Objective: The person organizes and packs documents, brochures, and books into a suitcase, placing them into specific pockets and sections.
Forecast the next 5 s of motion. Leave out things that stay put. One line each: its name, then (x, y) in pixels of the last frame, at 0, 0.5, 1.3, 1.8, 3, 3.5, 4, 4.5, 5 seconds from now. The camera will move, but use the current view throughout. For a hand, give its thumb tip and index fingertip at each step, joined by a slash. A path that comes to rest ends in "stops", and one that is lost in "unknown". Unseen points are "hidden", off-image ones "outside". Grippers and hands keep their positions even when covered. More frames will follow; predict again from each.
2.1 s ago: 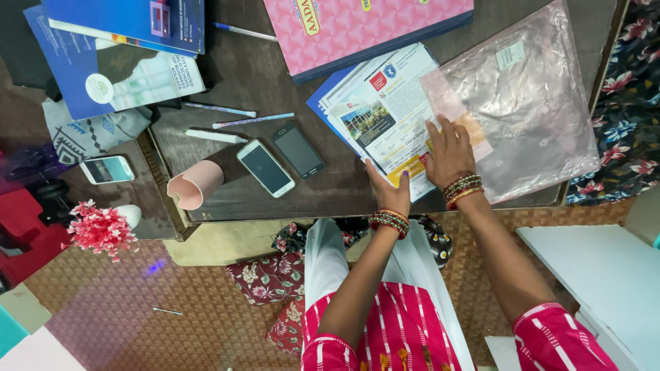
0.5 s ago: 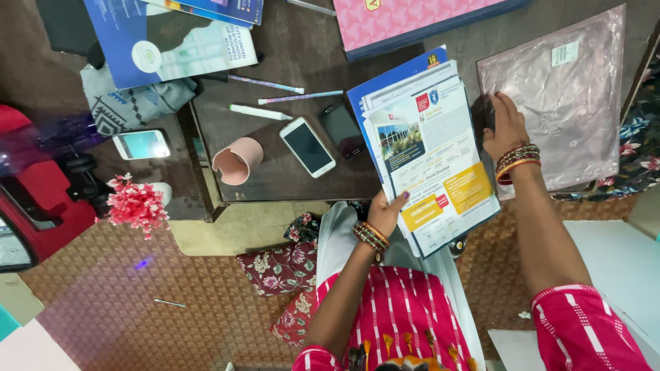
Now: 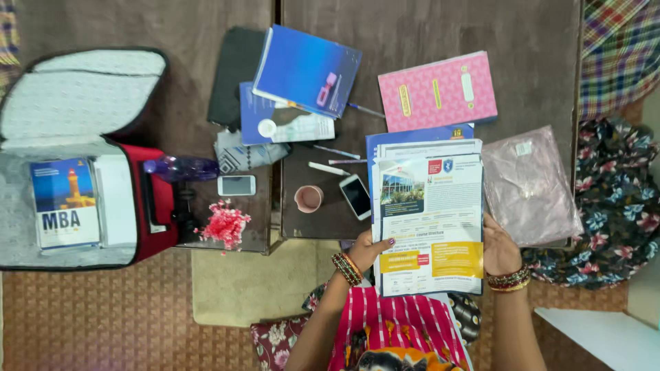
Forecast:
white and yellow course brochure: (430, 225) (379, 244) (376, 280) (233, 302) outside outside outside (69, 214) (113, 166)
white printed documents: (423, 149) (346, 121) (284, 219) (147, 263) outside outside outside outside outside
blue MBA lighthouse brochure: (412, 137) (321, 104) (263, 227) (130, 273) outside outside outside outside outside
left hand: (392, 242)/(395, 233) (330, 268)/(326, 243) (342, 320)/(326, 299) (218, 342)/(211, 326) outside/(5, 323) outside outside outside outside
right hand: (489, 232)/(477, 212) (431, 244)/(434, 224) (408, 249)/(403, 231) (249, 272)/(247, 259) outside/(3, 262) outside outside (76, 218)/(80, 210) (122, 167)/(125, 161)

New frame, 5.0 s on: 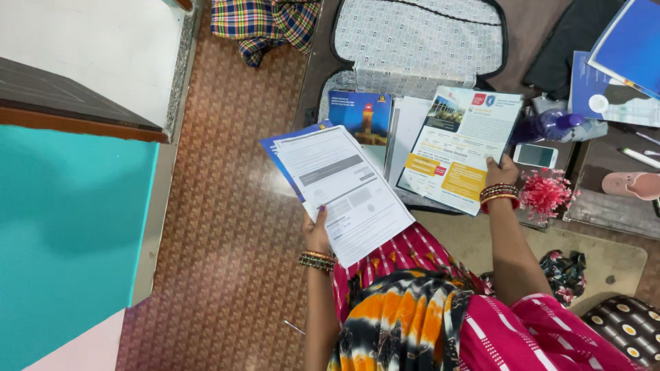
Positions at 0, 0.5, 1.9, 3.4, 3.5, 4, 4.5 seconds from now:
white and yellow course brochure: (460, 149) (434, 120) hidden hidden hidden hidden hidden
white printed documents: (343, 194) (388, 80) (401, 88) (406, 7) stops
blue MBA lighthouse brochure: (280, 160) (301, 135) (346, 126) (379, 133) (386, 135) (408, 123) (411, 128)
left hand: (324, 205)/(322, 198) (343, 182)/(341, 178) (365, 161)/(365, 158) (366, 152)/(368, 151) (369, 149)/(370, 147) (379, 160)/(375, 154) (376, 163)/(371, 152)
right hand: (488, 154)/(490, 147) (457, 118)/(457, 115) (427, 132)/(425, 133) (422, 125)/(419, 118) (419, 133)/(412, 129) (434, 134)/(434, 123) (434, 140)/(435, 132)

